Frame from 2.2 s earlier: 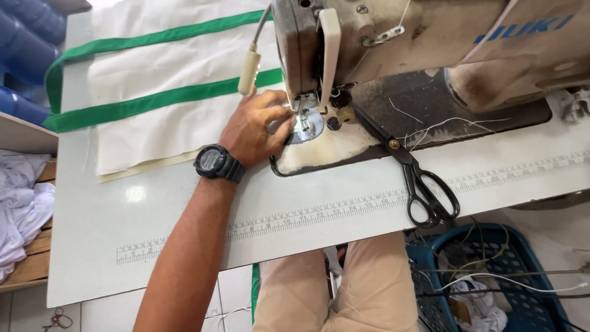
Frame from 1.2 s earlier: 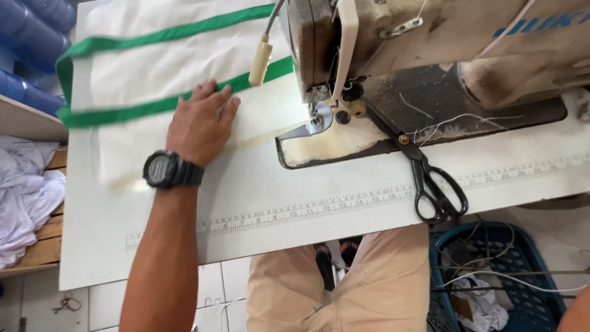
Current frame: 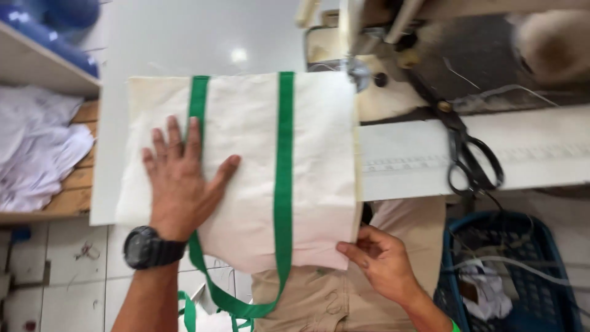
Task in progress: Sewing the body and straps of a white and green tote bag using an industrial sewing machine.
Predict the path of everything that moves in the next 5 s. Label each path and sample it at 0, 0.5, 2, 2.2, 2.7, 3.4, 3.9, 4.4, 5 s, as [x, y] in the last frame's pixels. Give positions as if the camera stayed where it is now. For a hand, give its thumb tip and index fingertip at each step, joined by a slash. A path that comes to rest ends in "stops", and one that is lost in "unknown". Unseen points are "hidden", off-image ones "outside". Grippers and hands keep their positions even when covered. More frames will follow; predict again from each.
white tote bag with green straps: [242, 166] [241, 168] [238, 178] [239, 177] [241, 167] [246, 177] [252, 158] [253, 149] [259, 129]
left hand: [236, 158]/[192, 115] [178, 145]/[112, 123] [137, 156]/[120, 171] [148, 146]/[109, 135] [351, 158]/[345, 115] [356, 167]/[343, 119] [357, 164]/[351, 116] [359, 161]/[351, 117] [353, 132]/[350, 90]
right hand: [342, 246]/[343, 240] [341, 263]/[340, 240] [337, 265]/[331, 258] [337, 264]/[328, 251] [338, 268]/[331, 262] [341, 265]/[340, 272] [359, 228]/[370, 200] [345, 225]/[361, 188] [344, 177]/[365, 151]

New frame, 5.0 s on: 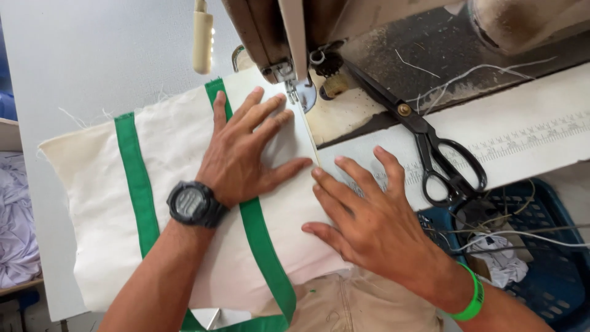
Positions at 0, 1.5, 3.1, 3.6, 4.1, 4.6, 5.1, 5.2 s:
white tote bag with green straps: [192, 194] [209, 225] [193, 214] [196, 214] [213, 225] [223, 230] [215, 228] [203, 221]
left hand: [305, 163]/[291, 116] outside/[137, 314] outside [175, 293]/[157, 287] [305, 211]/[304, 200] [318, 219]/[317, 198] [320, 223]/[316, 200] [325, 231]/[316, 201]
right hand: [300, 224]/[318, 188] [366, 251]/[375, 249] [340, 294]/[354, 284] [330, 294]/[352, 295] [326, 311]/[334, 286] [311, 328]/[317, 323] outside/[332, 320] [336, 314]/[339, 298]

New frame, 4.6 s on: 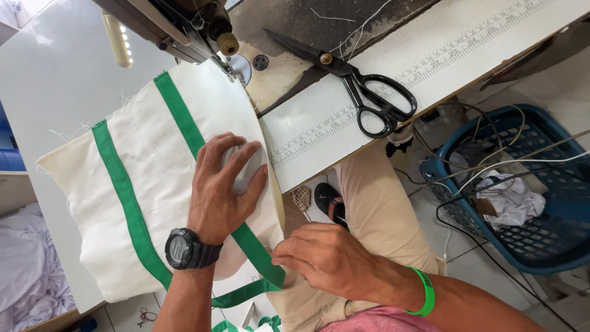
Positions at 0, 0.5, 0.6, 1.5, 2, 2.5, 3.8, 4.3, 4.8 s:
white tote bag with green straps: [171, 184] [164, 184] [160, 185] [148, 180] [142, 166] [138, 148] [131, 156] [132, 149] [134, 145]
left hand: [263, 165]/[257, 146] [267, 169]/[256, 148] [272, 174]/[256, 149] [271, 178]/[250, 146] [269, 170]/[247, 140] [256, 143]/[234, 111] [261, 178]/[261, 175] [263, 164]/[251, 142] [262, 159]/[247, 144]
right hand: [273, 260]/[278, 255] [291, 262]/[293, 251] [305, 251]/[308, 238] [275, 204]/[276, 176] [265, 187]/[269, 169] [249, 157]/[255, 137] [280, 186]/[276, 172] [286, 188]/[284, 173] [292, 185]/[284, 174]

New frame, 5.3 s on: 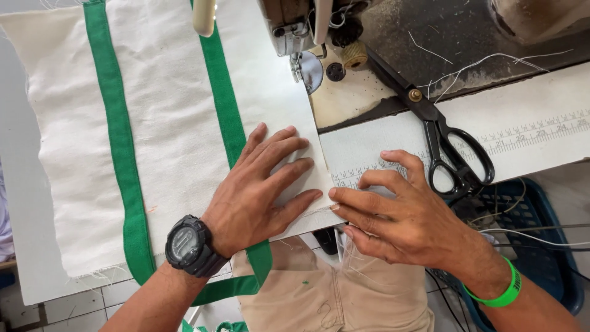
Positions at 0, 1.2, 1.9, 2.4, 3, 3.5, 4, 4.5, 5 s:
white tote bag with green straps: [173, 124] [165, 107] [157, 76] [153, 52] [146, 26] [142, 14] [119, 7] [112, 156] [184, 219]
left hand: [318, 194]/[310, 168] [309, 171]/[310, 149] [298, 134]/[299, 115] [291, 111]/[288, 102] [283, 89]/[279, 76] [280, 73]/[271, 57] [246, 73]/[254, 55] [272, 117]/[274, 83] [304, 122]/[290, 86]
right hand: [346, 223]/[333, 206] [337, 213]/[328, 187] [321, 184]/[316, 150] [313, 162]/[309, 122] [303, 143]/[301, 96] [330, 178]/[329, 125] [396, 247]/[392, 183] [281, 200]/[283, 163] [309, 185]/[313, 153]

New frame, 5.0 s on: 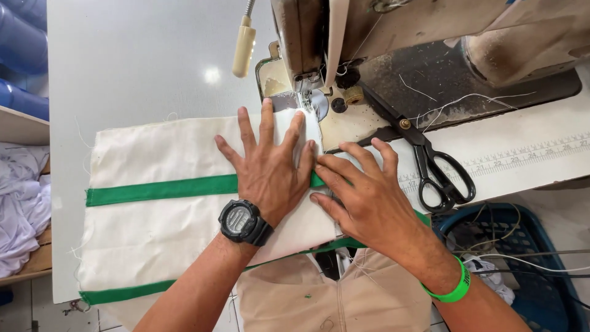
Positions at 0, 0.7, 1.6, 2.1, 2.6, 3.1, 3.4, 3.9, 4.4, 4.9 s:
white tote bag with green straps: [207, 221] [210, 227] [216, 240] [302, 195] [227, 227] [219, 237] [229, 234] [225, 235] [223, 241] [221, 247]
left hand: [311, 144]/[301, 114] [311, 144]/[300, 112] [301, 159]/[284, 123] unknown
right hand: [315, 196]/[319, 169] [319, 197]/[318, 167] [382, 264]/[395, 243] [426, 329]/[423, 311] [362, 294]/[368, 271] [333, 282]/[338, 263] [334, 279]/[347, 284] [330, 276]/[335, 256] [318, 320]/[310, 309] outside

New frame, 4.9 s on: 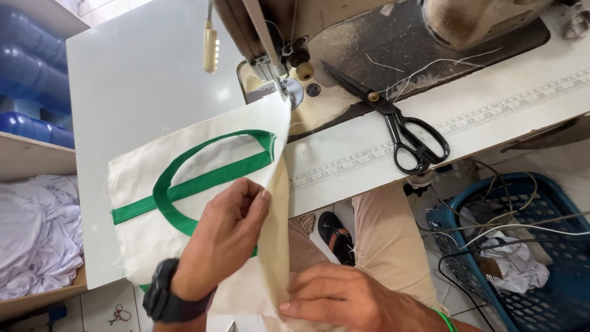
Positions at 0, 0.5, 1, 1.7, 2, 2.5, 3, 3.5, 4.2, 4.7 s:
white tote bag with green straps: [203, 212] [205, 216] [215, 203] [205, 200] [207, 201] [208, 204] [208, 203] [203, 202] stops
black tailor scissors: [392, 113] [392, 113] [392, 113] [392, 113] [392, 113] [392, 113] [390, 115] [432, 160] [360, 226] [371, 223]
left hand: [266, 193]/[260, 213] [278, 195]/[271, 215] [305, 155]/[294, 140] [284, 167]/[273, 124] [290, 162]/[292, 142] [298, 169]/[295, 140] [302, 170]/[298, 139] [301, 172]/[295, 143] stops
right hand: outside/[282, 305] [320, 205]/[302, 184] [334, 198]/[318, 194] [354, 117]/[342, 81] [363, 151]/[344, 140] [365, 124]/[353, 125] [391, 154]/[396, 119] [435, 195]/[451, 151] [393, 258]/[377, 258] [388, 257]/[380, 253]

